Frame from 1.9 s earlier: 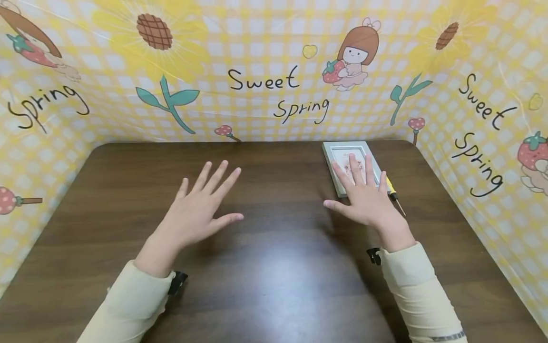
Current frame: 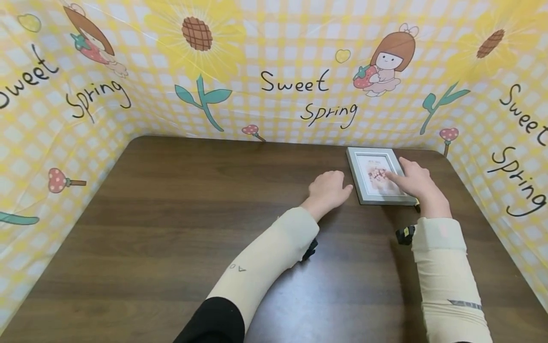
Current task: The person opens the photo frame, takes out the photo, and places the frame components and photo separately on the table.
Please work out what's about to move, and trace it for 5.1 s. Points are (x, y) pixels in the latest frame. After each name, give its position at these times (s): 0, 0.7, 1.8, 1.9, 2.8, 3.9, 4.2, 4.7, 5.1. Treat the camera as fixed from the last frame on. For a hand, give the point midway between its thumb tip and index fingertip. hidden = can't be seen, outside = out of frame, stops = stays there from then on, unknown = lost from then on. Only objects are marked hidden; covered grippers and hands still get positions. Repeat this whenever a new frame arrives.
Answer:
pale grey-green photo frame: (379, 176) (379, 176) (376, 175) (375, 174) (368, 177) (348, 179) (342, 181) (326, 186) (314, 190)
left hand: (336, 184) (347, 191) (347, 191) (346, 191) (337, 194) (315, 197) (309, 198) (292, 203) (281, 208)
right hand: (383, 164) (381, 173) (386, 175) (386, 176) (381, 178) (360, 181) (354, 182) (339, 187) (328, 191)

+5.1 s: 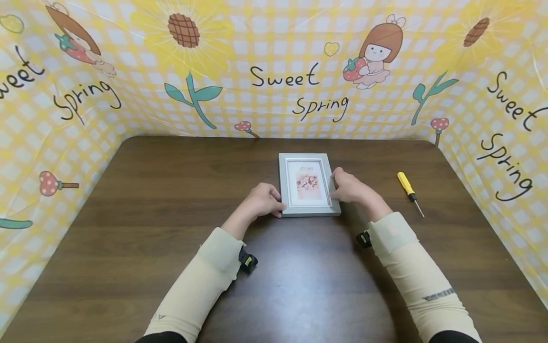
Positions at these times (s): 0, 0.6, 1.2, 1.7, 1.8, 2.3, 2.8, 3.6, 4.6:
pale grey-green photo frame: (307, 185) (299, 192) (291, 200) stops
left hand: (275, 204) (265, 212) (254, 221) (250, 218) (249, 211) (252, 204) (251, 211) stops
right hand: (321, 185) (314, 194) (306, 200) (303, 196) (305, 188) (308, 170) (303, 171) stops

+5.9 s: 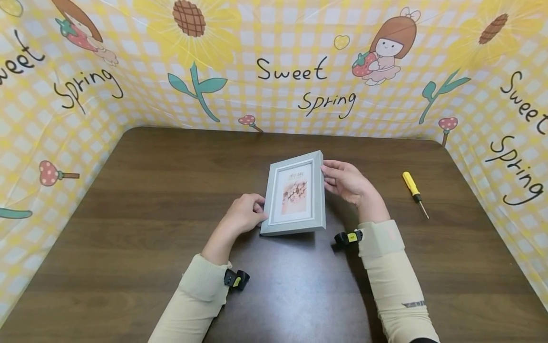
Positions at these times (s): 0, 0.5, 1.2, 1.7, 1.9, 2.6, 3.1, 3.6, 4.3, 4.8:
pale grey-green photo frame: (295, 193) (296, 193) (294, 190) (293, 184) (293, 182) (288, 182) (280, 183) (278, 184) (270, 183) (266, 184)
left hand: (257, 208) (260, 208) (268, 197) (288, 197) (290, 195) (282, 196) (271, 193) (266, 191) (251, 189) (243, 190)
right hand: (310, 166) (310, 166) (303, 158) (295, 154) (294, 153) (291, 152) (291, 165) (283, 173) (275, 173) (276, 174)

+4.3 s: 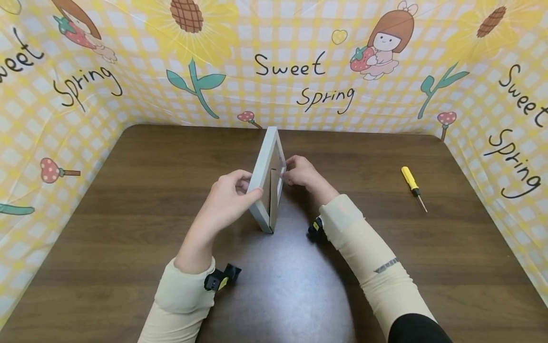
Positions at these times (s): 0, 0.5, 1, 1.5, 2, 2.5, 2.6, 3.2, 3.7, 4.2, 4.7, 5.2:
pale grey-green photo frame: (269, 179) (265, 180) (265, 181) (269, 184) (275, 188) (281, 191) (282, 191) (287, 194) (290, 197) stops
left hand: (250, 185) (242, 186) (237, 186) (235, 192) (240, 199) (244, 207) (247, 209) (251, 211) (254, 213) (254, 214) (254, 201) (255, 210)
right hand: (274, 170) (275, 170) (277, 170) (281, 169) (288, 169) (293, 169) (294, 169) (297, 169) (298, 168) (301, 167) (350, 150) (394, 157)

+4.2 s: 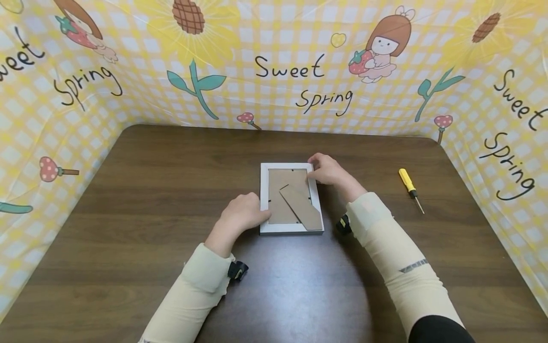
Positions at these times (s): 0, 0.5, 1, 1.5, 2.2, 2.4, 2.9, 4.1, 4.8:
yellow-handled screwdriver: (411, 190) (411, 190) (411, 190) (409, 188) (408, 184) (404, 177) (384, 163) (312, 172) (303, 183)
left hand: (253, 215) (253, 202) (254, 210) (254, 211) (254, 208) (254, 207) (255, 204) stops
right hand: (300, 168) (348, 152) (391, 159) (391, 175) (388, 169) (385, 160) (375, 143) (325, 157) (312, 169)

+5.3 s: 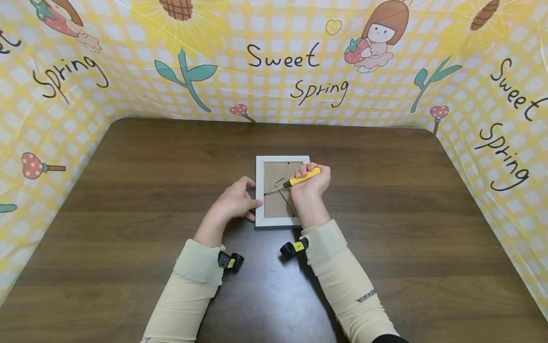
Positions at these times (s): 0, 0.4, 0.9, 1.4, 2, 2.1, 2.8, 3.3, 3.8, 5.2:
yellow-handled screwdriver: (293, 181) (291, 181) (288, 181) (278, 176) (274, 175) (271, 172) (273, 171) (286, 164) (316, 143) (324, 162)
left hand: (250, 194) (250, 196) (248, 196) (248, 196) (248, 195) (248, 196) (248, 197) (247, 197) (244, 194) (252, 215)
right hand: (304, 167) (302, 167) (297, 166) (283, 157) (273, 155) (269, 155) (273, 150) (296, 137) (300, 117) (297, 159)

